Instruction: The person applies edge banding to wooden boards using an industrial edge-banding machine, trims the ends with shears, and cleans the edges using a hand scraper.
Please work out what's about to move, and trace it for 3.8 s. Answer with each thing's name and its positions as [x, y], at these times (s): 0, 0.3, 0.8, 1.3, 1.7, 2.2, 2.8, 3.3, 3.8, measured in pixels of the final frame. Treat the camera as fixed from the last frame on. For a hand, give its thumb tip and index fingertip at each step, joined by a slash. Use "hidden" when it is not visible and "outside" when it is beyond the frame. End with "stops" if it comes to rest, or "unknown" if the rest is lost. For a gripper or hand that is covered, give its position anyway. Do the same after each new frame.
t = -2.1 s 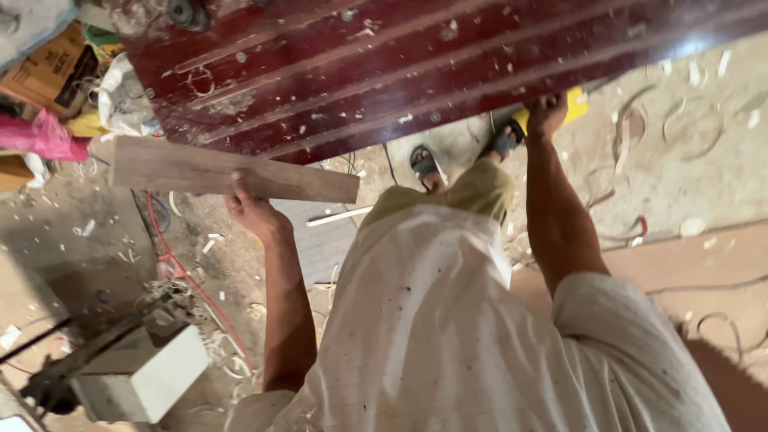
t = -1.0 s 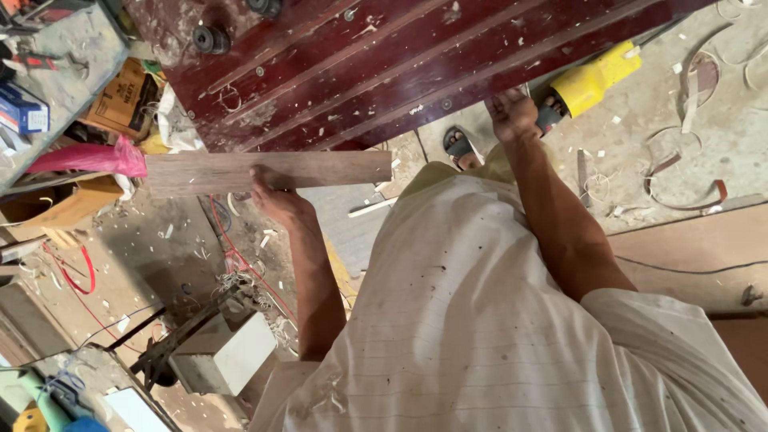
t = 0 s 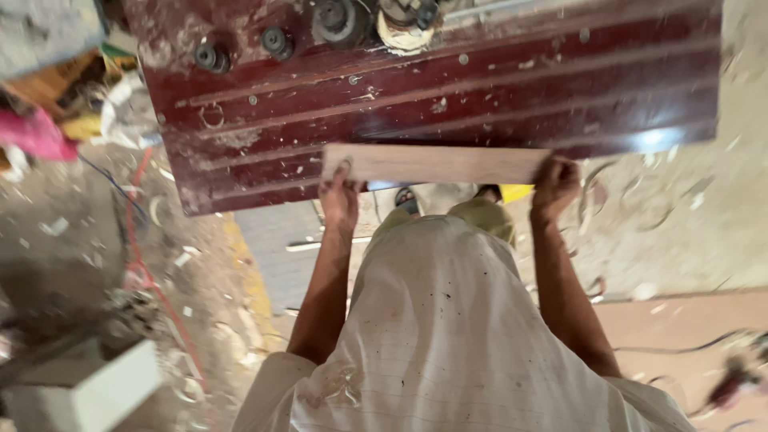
narrow wooden board: [437, 164] [516, 94] [553, 42] [552, 32] [551, 27] [540, 29] [489, 35] [457, 50] [521, 107]
curved white edge-banding strip: hidden hidden hidden hidden hidden [365, 43] [365, 43] [365, 43] [364, 72]
left hand: [347, 166]/[344, 157] [421, 110]/[406, 93] [471, 77]/[434, 56] [473, 69]/[436, 49] [468, 65]/[432, 41] [457, 68]/[425, 48] [417, 75]/[391, 60] [392, 84]/[368, 70] [374, 94]/[349, 91]
right hand: [558, 159]/[551, 165] [626, 83]/[640, 73] [642, 42]/[675, 6] [646, 35]/outside [645, 39]/outside [642, 36]/outside [590, 43]/[608, 2] [565, 53]/[579, 11] [635, 79]/[628, 85]

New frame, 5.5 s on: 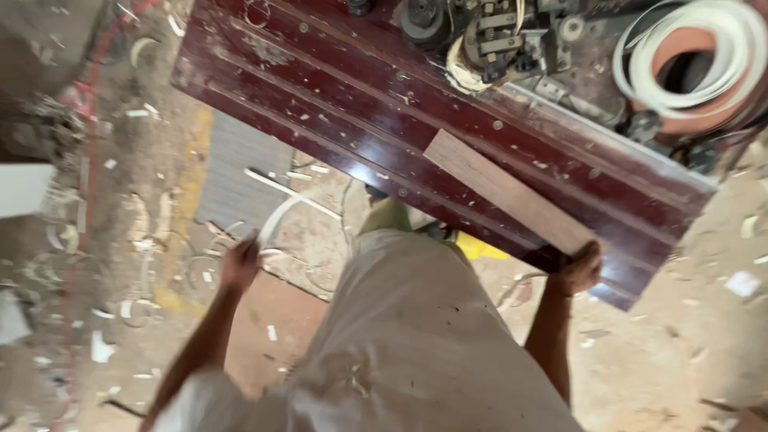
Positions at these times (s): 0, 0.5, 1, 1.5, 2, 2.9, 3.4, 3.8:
narrow wooden board: [514, 197] [497, 170] [472, 150] [459, 114] [465, 172] [477, 148] [477, 142] [488, 148]
curved white edge-banding strip: [276, 217] [245, 299] hidden hidden hidden hidden hidden hidden
left hand: [261, 244]/[265, 236] [211, 276]/[186, 263] [451, 160]/[467, 121] [364, 136]/[382, 111] [366, 143]/[380, 134] [370, 144]/[383, 136] [370, 142]/[383, 134] [372, 149]/[385, 142]
right hand: [594, 245]/[594, 238] [590, 206]/[584, 205] [564, 169]/[562, 172] [553, 72]/[529, 69] outside outside outside outside

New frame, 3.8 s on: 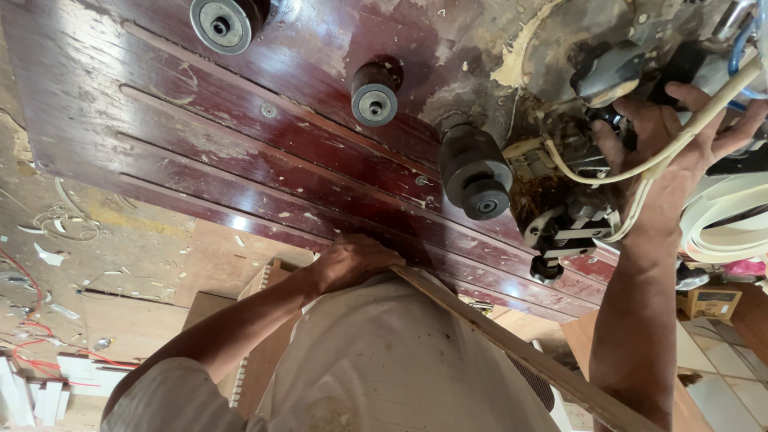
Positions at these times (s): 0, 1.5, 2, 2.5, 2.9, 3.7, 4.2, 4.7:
narrow wooden board: [518, 348] [500, 367] [438, 284] [473, 269] [481, 269] [481, 273] [474, 273] [464, 281]
left hand: [384, 267]/[400, 260] [395, 305]/[404, 295] [417, 338]/[424, 326] [517, 304]/[514, 269] [533, 256]/[563, 237] [587, 193]/[568, 177] [615, 213]/[600, 182] [414, 273]/[411, 252]
right hand: [596, 126]/[614, 115] [463, 358]/[455, 343] [469, 328]/[472, 324] [494, 294]/[509, 295] [499, 293]/[509, 288] [501, 295]/[507, 289] [497, 288]/[506, 288] [511, 283]/[531, 278]

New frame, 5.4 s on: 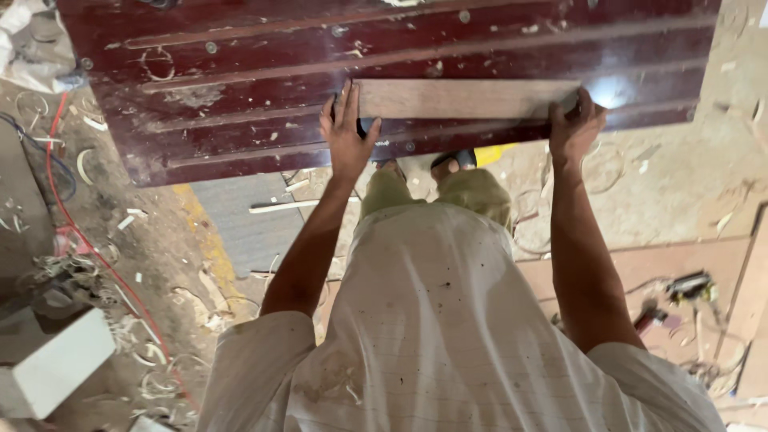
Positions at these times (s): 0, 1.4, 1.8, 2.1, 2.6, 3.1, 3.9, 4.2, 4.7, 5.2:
narrow wooden board: [468, 100] outside outside outside outside [411, 37] [344, 38] stops
left hand: [379, 122]/[353, 88] [465, 20]/outside [453, 21]/outside [432, 24]/outside [429, 25]/outside [335, 73]/[290, 53] [271, 84]/[238, 60] [271, 85]/[240, 61] stops
right hand: [554, 107]/[580, 89] outside [637, 6]/outside [616, 2]/outside outside [527, 36]/[536, 15] outside outside outside outside

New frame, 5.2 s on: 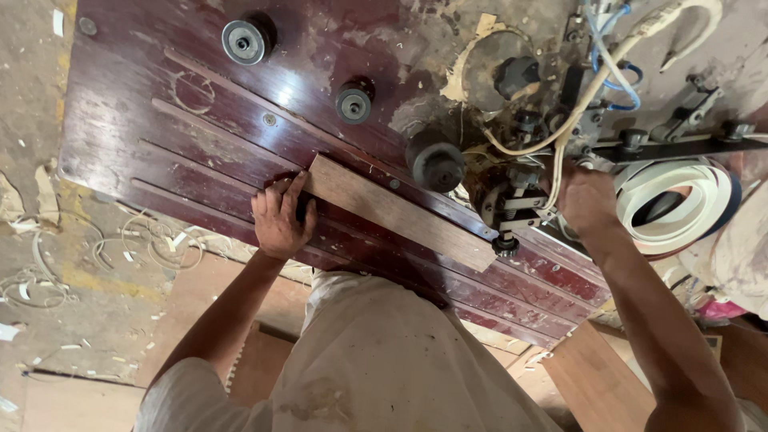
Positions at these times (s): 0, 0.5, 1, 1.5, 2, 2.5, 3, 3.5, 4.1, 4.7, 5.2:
creased white edge-banding strip: hidden hidden [563, 208] [589, 218] [675, 214] [519, 287] [486, 306] [477, 307] [469, 310] [458, 289] [424, 339]
left hand: [311, 200]/[301, 171] [312, 197]/[301, 168] [310, 198]/[300, 170] [311, 198]/[302, 169] [313, 198]/[304, 169] [314, 203]/[300, 174] [425, 159]/[427, 151] [461, 150]/[458, 144] [488, 150]/[462, 142] [442, 321]/[478, 277] [404, 323]/[412, 310]
right hand: [560, 181]/[566, 167] [561, 186]/[567, 179] [570, 182]/[583, 193] [598, 201]/[602, 220] [690, 250]/[688, 257] [526, 291]/[529, 284] [495, 312]/[495, 310] [488, 303]/[496, 301] [479, 318]/[487, 316] [465, 299]/[479, 299] [426, 366]/[435, 373]

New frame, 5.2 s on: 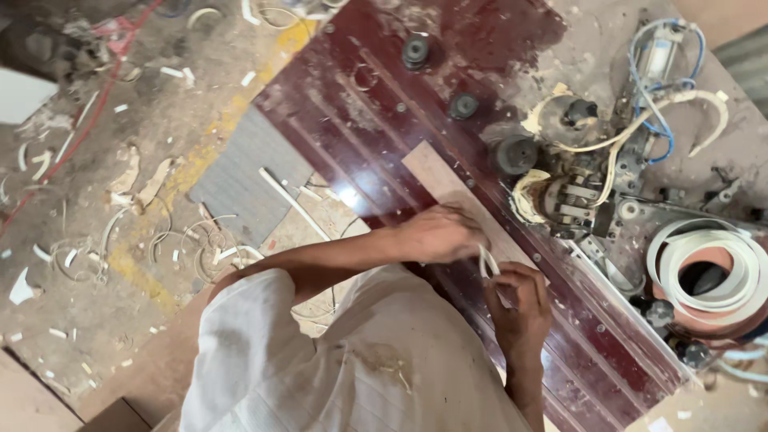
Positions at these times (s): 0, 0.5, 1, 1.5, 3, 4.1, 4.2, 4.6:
creased white edge-banding strip: [487, 260] [214, 269] hidden hidden hidden hidden hidden hidden
black shears: hidden hidden hidden hidden outside [450, 193] [477, 199] [516, 196]
left hand: [468, 253]/[477, 247] [238, 277]/[221, 263] [151, 309]/[121, 306] outside outside [405, 88]/[408, 88] [397, 94]/[401, 93] [380, 101]/[390, 100]
right hand: [487, 280]/[499, 276] [397, 285]/[398, 272] [157, 213]/[158, 200] outside [13, 89]/[36, 91] [441, 183]/[435, 187] [472, 191]/[456, 195] [521, 192]/[496, 198]

